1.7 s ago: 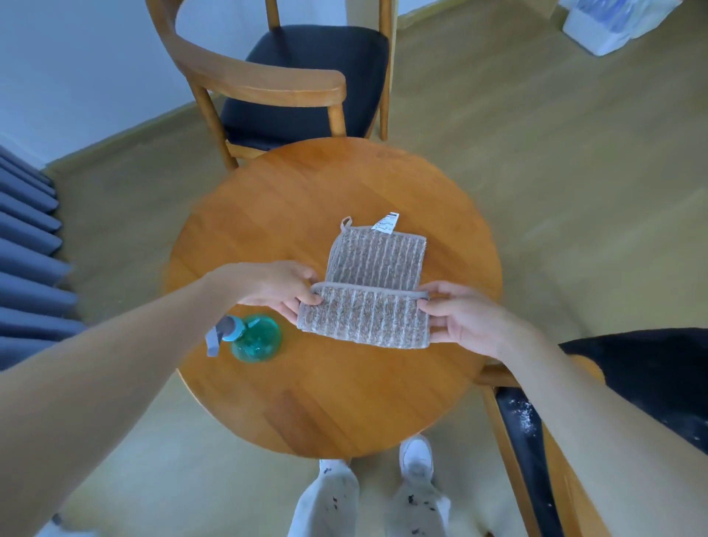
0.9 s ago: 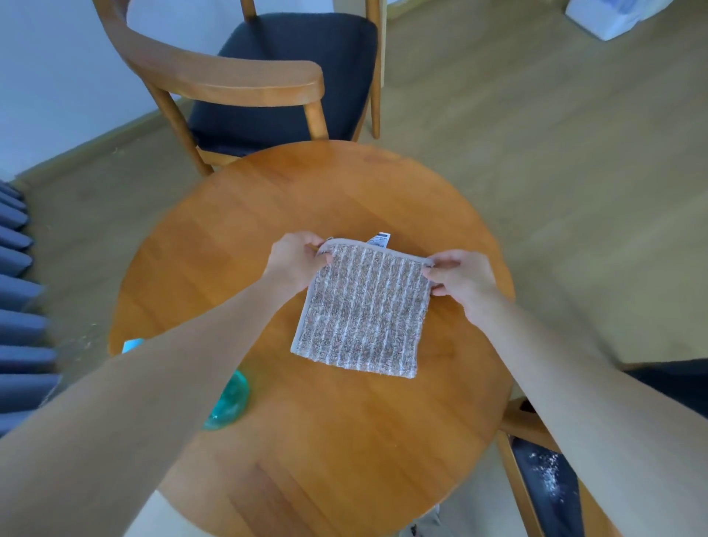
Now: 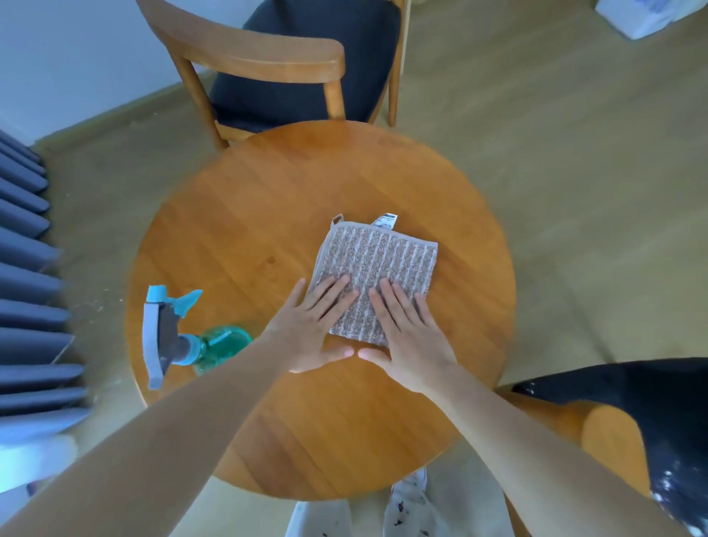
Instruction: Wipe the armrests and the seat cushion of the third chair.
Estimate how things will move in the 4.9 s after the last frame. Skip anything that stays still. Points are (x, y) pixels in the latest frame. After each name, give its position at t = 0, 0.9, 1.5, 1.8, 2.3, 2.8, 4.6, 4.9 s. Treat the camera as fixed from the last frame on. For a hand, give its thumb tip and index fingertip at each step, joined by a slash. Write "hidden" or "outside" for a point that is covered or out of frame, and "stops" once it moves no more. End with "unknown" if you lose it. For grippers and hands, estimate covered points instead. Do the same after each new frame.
striped beige cleaning cloth: (373, 281) (374, 283) (374, 277) (373, 276) (375, 267) (389, 300) (401, 239) (400, 202)
left hand: (357, 345)/(357, 284) (340, 331)/(334, 295) (332, 308)/(343, 271) (332, 301)/(344, 267) (328, 296)/(341, 248) (170, 351)/(122, 240) unknown
right hand: (357, 344)/(376, 283) (342, 341)/(365, 282) (348, 318)/(358, 270) (353, 306)/(357, 258) (388, 285)/(352, 251) (425, 271)/(372, 238) (447, 212)/(441, 205) (463, 226)/(422, 183)

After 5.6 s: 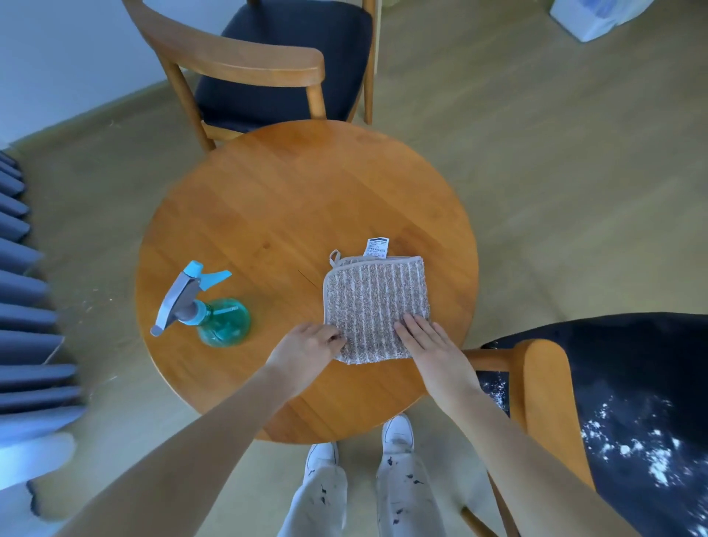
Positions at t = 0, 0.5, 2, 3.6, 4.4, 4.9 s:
striped beige cleaning cloth: (377, 309) (378, 294) (382, 276) (377, 269) (376, 276) (363, 265)
left hand: (298, 387)/(327, 361) (328, 299)/(332, 287) (363, 296)/(356, 254) (311, 317)/(319, 269) (281, 354)/(295, 310) unknown
right hand: (433, 362)/(401, 315) (427, 320)/(420, 310) (364, 303)/(376, 253) (376, 286)/(375, 250) (385, 287)/(373, 245) unknown

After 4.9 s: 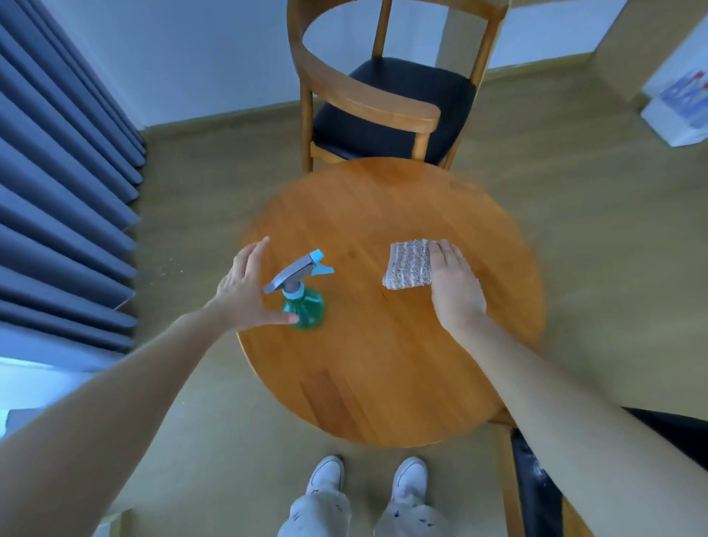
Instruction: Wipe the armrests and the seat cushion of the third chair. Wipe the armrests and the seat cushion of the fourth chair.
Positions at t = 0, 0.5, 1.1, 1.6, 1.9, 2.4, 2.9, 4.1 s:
striped beige cleaning cloth: (440, 292) (432, 276) (452, 284) (642, 400) (605, 427) (609, 466) (604, 419) (606, 494)
teal spray bottle: (300, 297) (316, 302) (323, 301) (434, 346) (446, 404) (438, 441) (454, 406) (448, 487)

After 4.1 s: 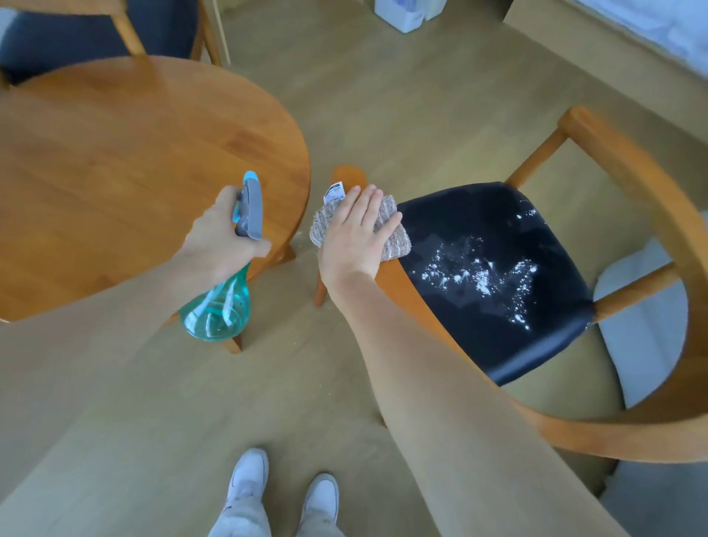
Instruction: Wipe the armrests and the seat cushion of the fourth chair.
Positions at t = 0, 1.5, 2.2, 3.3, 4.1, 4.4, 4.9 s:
striped beige cleaning cloth: (360, 227) (534, 421) (557, 442) (568, 422) (656, 426) (686, 398) (706, 358)
teal spray bottle: (227, 279) (385, 452) (474, 402) (597, 314) (704, 359) outside outside
left hand: (266, 244)/(256, 203) (427, 426)/(439, 369) (531, 402)/(576, 356) (633, 345)/(682, 340) outside outside outside
right hand: (336, 236)/(362, 189) (507, 437)/(523, 369) (556, 500)/(579, 531) (597, 398)/(570, 467) (696, 404)/(682, 460) outside/(694, 411) outside/(697, 354)

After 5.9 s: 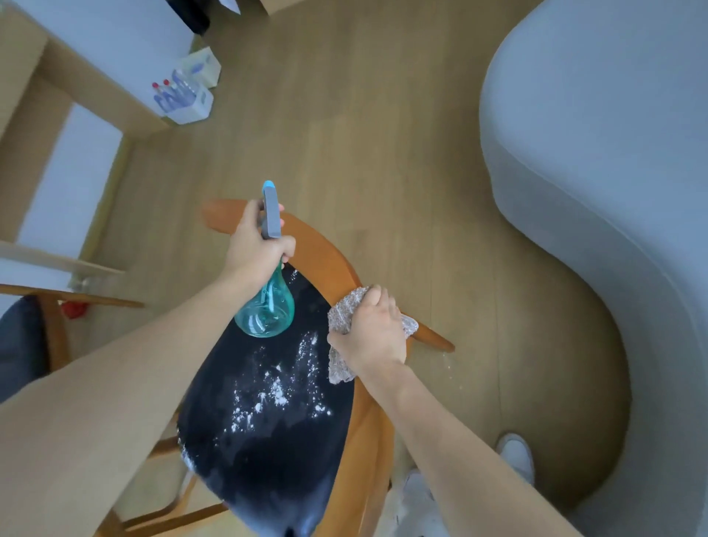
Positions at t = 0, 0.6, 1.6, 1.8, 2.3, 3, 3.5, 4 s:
striped beige cleaning cloth: (360, 331) (334, 281) (263, 231) (235, 227) (207, 247) (0, 223) outside outside
teal spray bottle: (267, 281) (227, 253) (183, 249) (166, 280) (109, 315) outside outside outside
left hand: (289, 256)/(285, 214) (242, 225)/(228, 195) (180, 222)/(153, 214) (157, 256)/(126, 250) (97, 296)/(61, 300) outside outside unknown
right hand: (330, 329)/(373, 285) (297, 282)/(337, 231) (234, 238)/(255, 203) (208, 233)/(228, 211) (200, 250)/(194, 241) outside outside unknown

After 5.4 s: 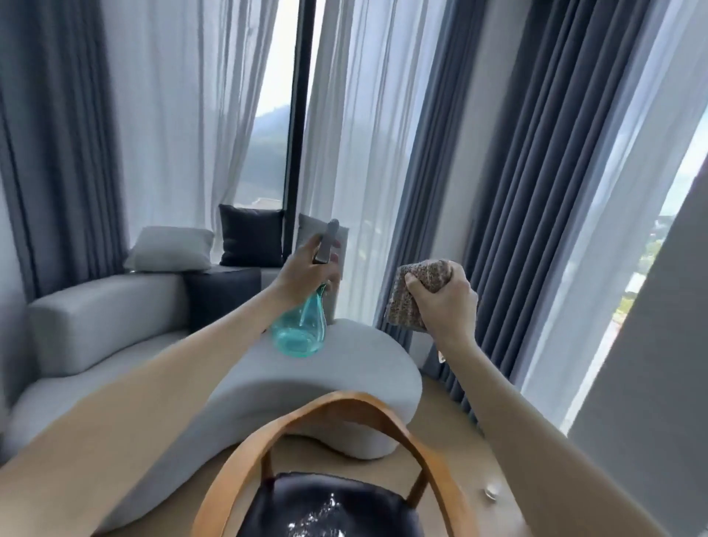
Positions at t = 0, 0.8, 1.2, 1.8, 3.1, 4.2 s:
striped beige cleaning cloth: (420, 295) (373, 434) (370, 472) (360, 523) outside outside
teal spray bottle: (305, 308) (276, 436) (277, 476) outside outside outside
left hand: (331, 278)/(341, 252) (306, 410)/(306, 387) (301, 453)/(304, 430) (311, 532)/(312, 510) (306, 528)/(308, 504) outside/(311, 527)
right hand: (411, 273)/(434, 262) (362, 417)/(380, 406) (362, 456)/(377, 447) (351, 509)/(364, 495) outside/(344, 536) outside

